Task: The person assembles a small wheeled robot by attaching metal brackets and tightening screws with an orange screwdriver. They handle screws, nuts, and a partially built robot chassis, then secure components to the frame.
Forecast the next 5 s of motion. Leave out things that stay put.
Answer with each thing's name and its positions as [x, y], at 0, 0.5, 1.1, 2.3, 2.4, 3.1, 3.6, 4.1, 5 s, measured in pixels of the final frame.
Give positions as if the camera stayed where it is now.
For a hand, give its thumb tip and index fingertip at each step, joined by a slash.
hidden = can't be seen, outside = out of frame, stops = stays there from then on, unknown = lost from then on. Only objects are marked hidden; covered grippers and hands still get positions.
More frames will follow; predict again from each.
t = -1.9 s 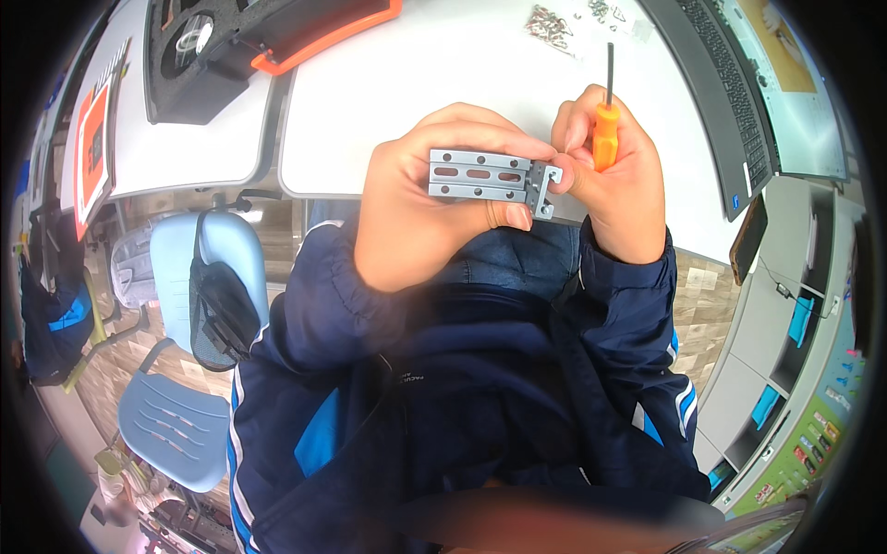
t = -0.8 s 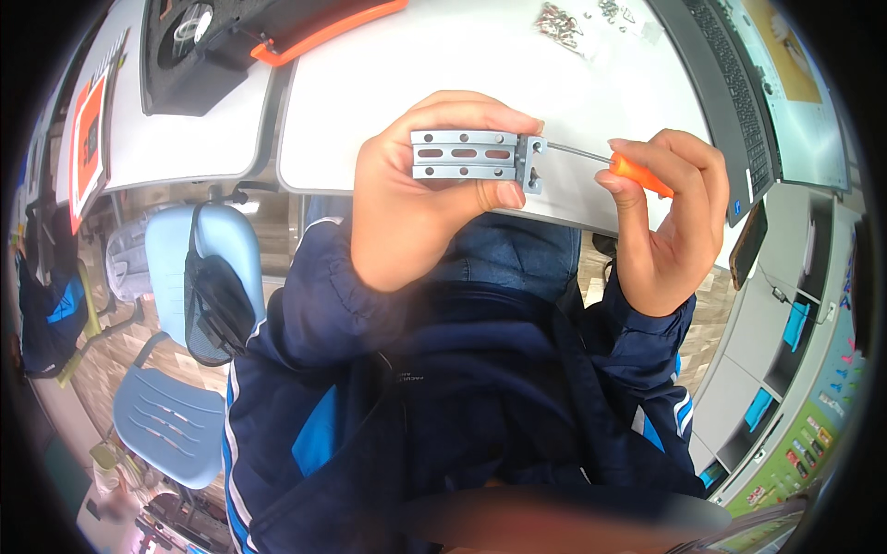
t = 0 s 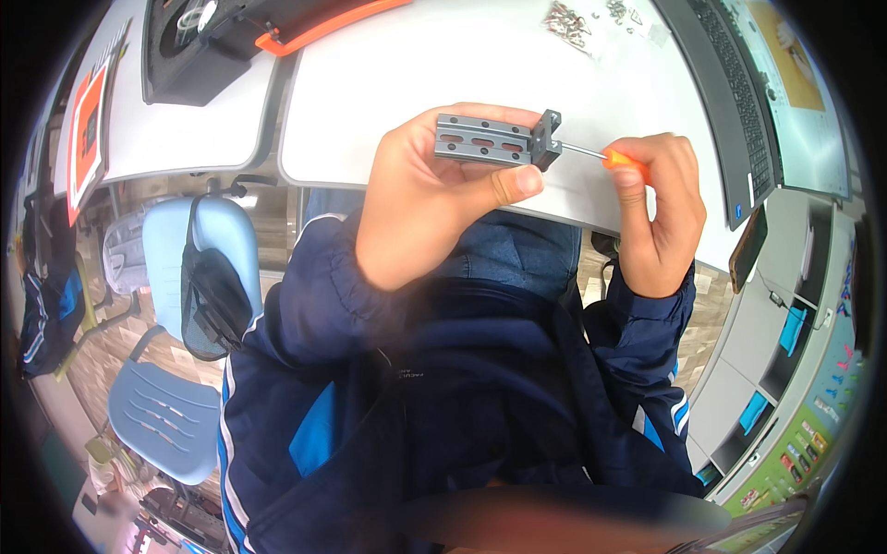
gray perforated metal bracket assembly: [495, 143] [503, 140] outside outside outside outside outside outside outside
orange-handled screwdriver: [617, 159] [608, 170] outside [640, 6] [647, 6] [670, 10] [669, 18] [657, 8] [644, 10]
left hand: [540, 183]/[528, 120] [539, 179]/[531, 124] outside outside outside [590, 15]/outside [588, 15]/outside [583, 8]/outside [584, 2]/outside
right hand: [608, 165]/[619, 156] [601, 168]/[613, 151] outside [625, 16]/[633, 10] [632, 15]/[640, 8] [657, 34]/[669, 19] [659, 35]/[669, 8] [651, 32]/[653, 0] [638, 36]/[643, 15]

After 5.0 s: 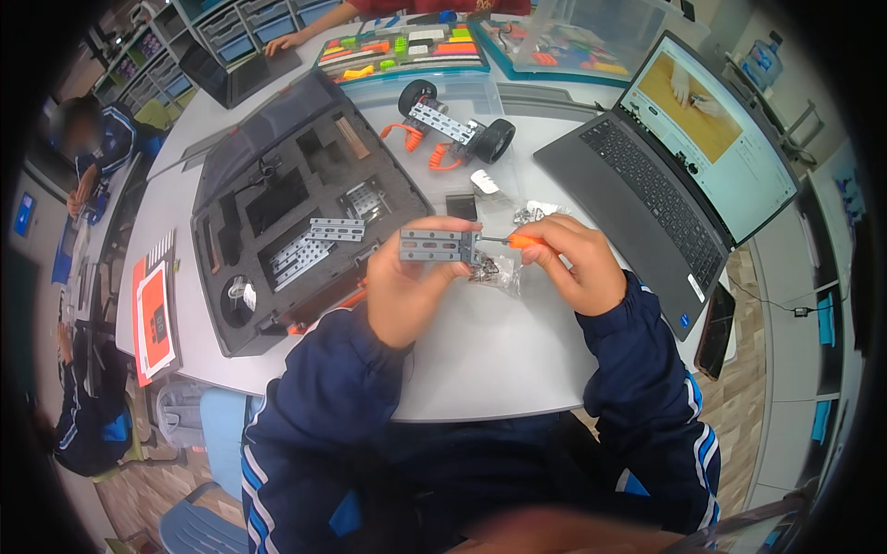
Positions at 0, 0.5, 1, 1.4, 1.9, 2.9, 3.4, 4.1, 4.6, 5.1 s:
gray perforated metal bracket assembly: [439, 245] [440, 241] [436, 240] [434, 237] stops
orange-handled screwdriver: [518, 241] [518, 236] [515, 241] [517, 238] [515, 253] [518, 244] [518, 244] [544, 226] [521, 234] [515, 240]
left hand: [472, 266]/[463, 222] [469, 260]/[462, 220] [467, 258]/[456, 222] [463, 257]/[452, 218] [461, 253]/[451, 214] [461, 257]/[453, 215] [463, 253]/[455, 214] [456, 249]/[457, 215] [461, 255]/[457, 215] [462, 256]/[452, 219]
right hand: [526, 257]/[525, 236] [527, 246]/[528, 228] [524, 247]/[525, 237] [522, 254]/[526, 233] [528, 239]/[533, 231] [573, 214]/[601, 196] [553, 221]/[553, 197] [546, 236]/[545, 218] [532, 244]/[528, 227] [526, 245]/[518, 241]

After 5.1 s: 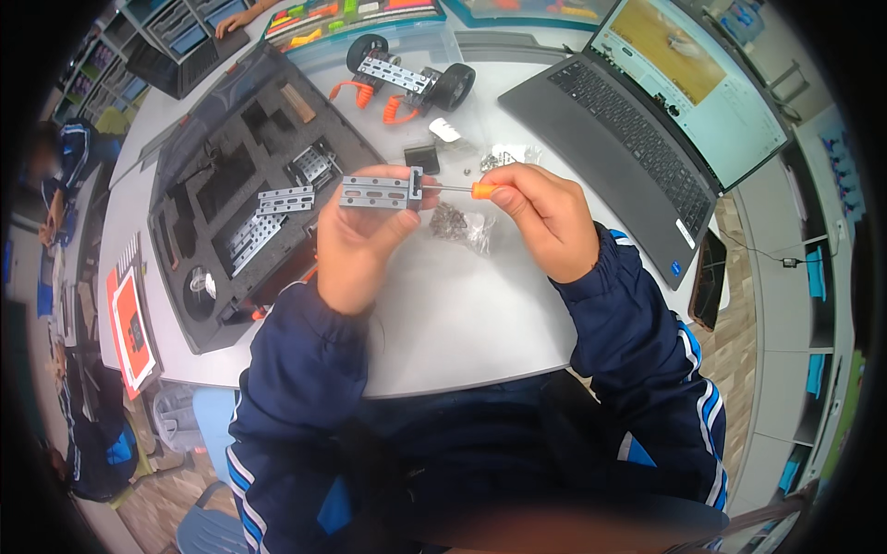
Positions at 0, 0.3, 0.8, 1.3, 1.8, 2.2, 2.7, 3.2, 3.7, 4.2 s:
gray perforated metal bracket assembly: [383, 193] [383, 195] [381, 201] [378, 201] [373, 191] [356, 179] [370, 181] [371, 183] [380, 186] [368, 192]
orange-handled screwdriver: [482, 190] [479, 201] [476, 207] [474, 210] [474, 197] [484, 197] [474, 204] [481, 199] [480, 204] [468, 216]
left hand: [422, 212]/[408, 173] [423, 220]/[411, 177] [421, 225]/[410, 181] [421, 224]/[409, 182] [414, 212]/[403, 171] [395, 192]/[390, 156] [408, 197]/[404, 163] [410, 195]/[406, 157] [409, 211]/[405, 168] [411, 213]/[401, 171]
right hand: [494, 193]/[485, 189] [490, 191]/[481, 220] [489, 189]/[481, 231] [486, 192]/[481, 237] [484, 191]/[472, 203] [487, 206]/[489, 203] [475, 218]/[480, 195] [479, 212]/[487, 191] [485, 215]/[486, 195] [461, 231]/[471, 219]

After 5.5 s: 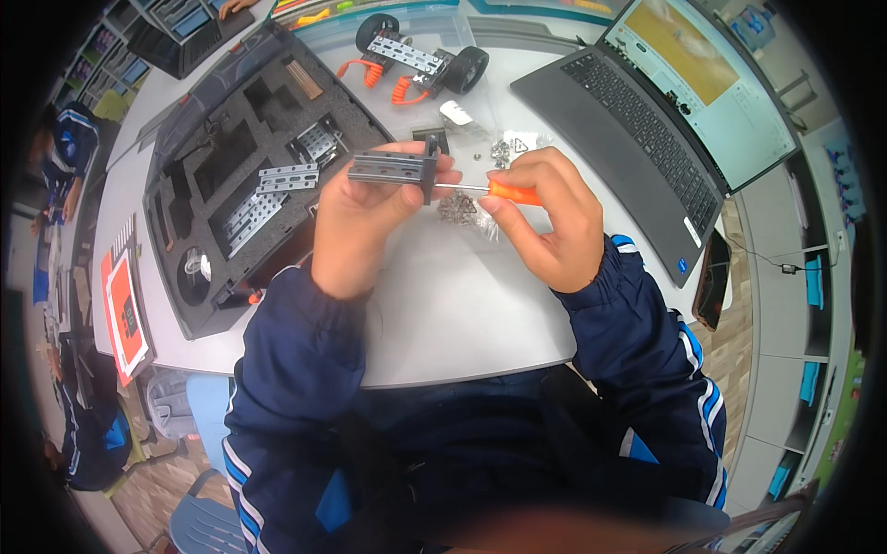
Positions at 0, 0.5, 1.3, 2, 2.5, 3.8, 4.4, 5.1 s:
orange-handled screwdriver: [499, 190] [501, 189] [477, 218] [493, 198] [491, 208] [452, 219] [466, 250] [450, 214]
left hand: [422, 187]/[427, 148] [424, 183]/[429, 148] [433, 212]/[421, 164] [441, 202]/[424, 142] [432, 191]/[429, 144] [411, 183]/[416, 159] [398, 191]/[419, 169] [395, 178]/[402, 154]
right hand: [489, 205]/[504, 181] [497, 202]/[507, 178] [489, 215]/[476, 234] [485, 202]/[486, 190] [479, 217]/[490, 207] [459, 231]/[460, 235] [465, 224]/[481, 282] [464, 226]/[462, 227]

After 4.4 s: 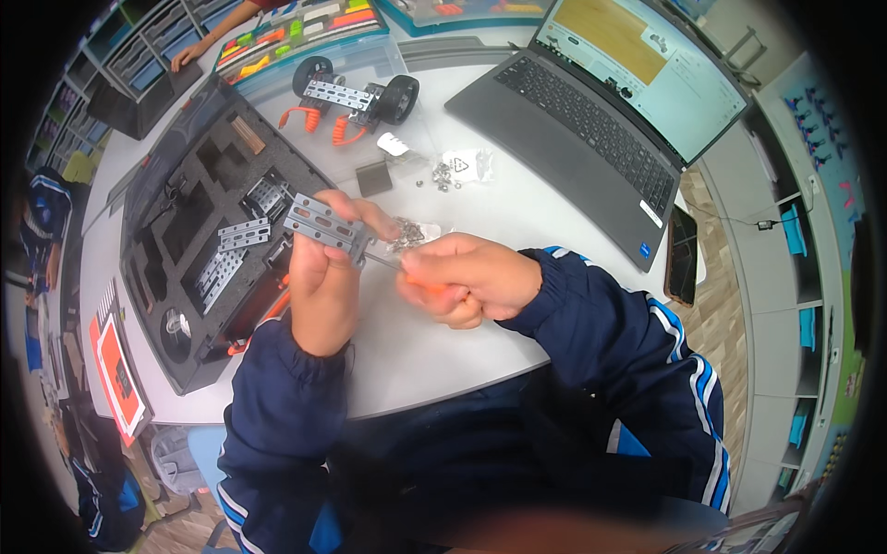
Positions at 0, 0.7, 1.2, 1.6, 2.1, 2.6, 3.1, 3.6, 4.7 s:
gray perforated metal bracket assembly: [328, 229] [327, 215] [322, 226] [315, 216] [320, 220] [318, 222] [317, 224] [313, 212] [315, 222]
orange-handled screwdriver: [413, 278] [396, 246] [410, 278] [414, 236] [398, 249] [404, 270] [405, 273] [407, 243] [393, 249]
left hand: [335, 236]/[356, 209] [337, 222]/[343, 196] [329, 240]/[348, 211] [328, 225]/[327, 192] [333, 231]/[335, 201] [331, 238]/[335, 203] [324, 234]/[336, 203] [323, 219]/[328, 191] [330, 230]/[333, 197]
right hand: [408, 254]/[431, 306] [410, 255]/[410, 256] [404, 256]/[411, 301] [410, 239]/[411, 236] [411, 257]/[407, 263] [406, 251]/[406, 296] [404, 253]/[414, 303] [407, 259]/[410, 237] [404, 251]/[406, 256]

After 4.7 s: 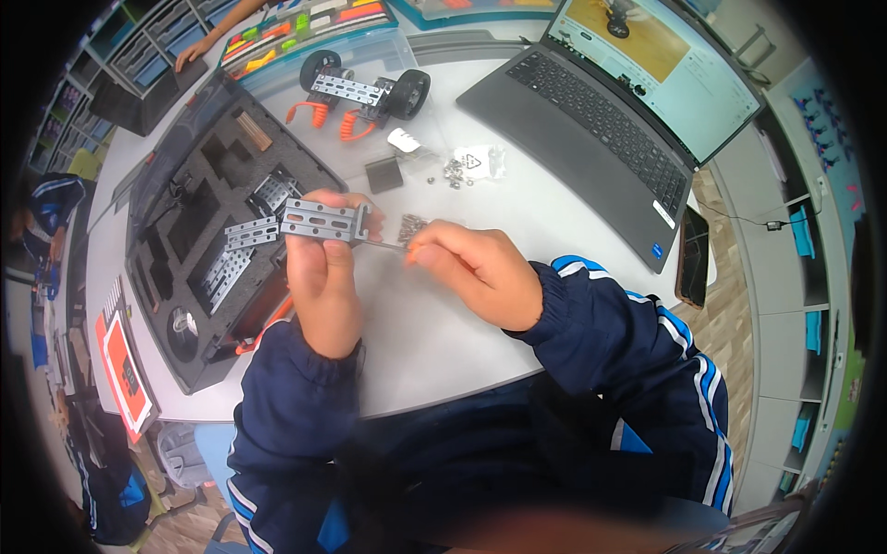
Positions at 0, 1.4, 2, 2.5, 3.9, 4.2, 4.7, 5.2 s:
gray perforated metal bracket assembly: [324, 222] [333, 219] [347, 220] [349, 222] [393, 215] [396, 216] [394, 215] [296, 253]
orange-handled screwdriver: [405, 249] [519, 168] [550, 147] [548, 147] [430, 79] [366, 63] [362, 36] [459, 79]
two-wheeled robot chassis with orange coiled cables: [355, 90] [355, 90] [355, 90] [355, 90] [355, 90] [342, 86] [351, 60] [441, 178]
left hand: [340, 230]/[342, 196] [380, 228]/[327, 186] [390, 228]/[338, 186] [394, 231]/[342, 186] [420, 228]/[375, 187] [426, 229]/[380, 190] [416, 228]/[379, 190] [347, 257]/[260, 212]
right hand: [416, 252]/[417, 256] [497, 155]/[503, 146] [540, 142]/[560, 146] [539, 144]/[557, 146] [398, 108]/[417, 61] [348, 89]/[374, 67] [340, 76]/[375, 58] [408, 116]/[485, 133]

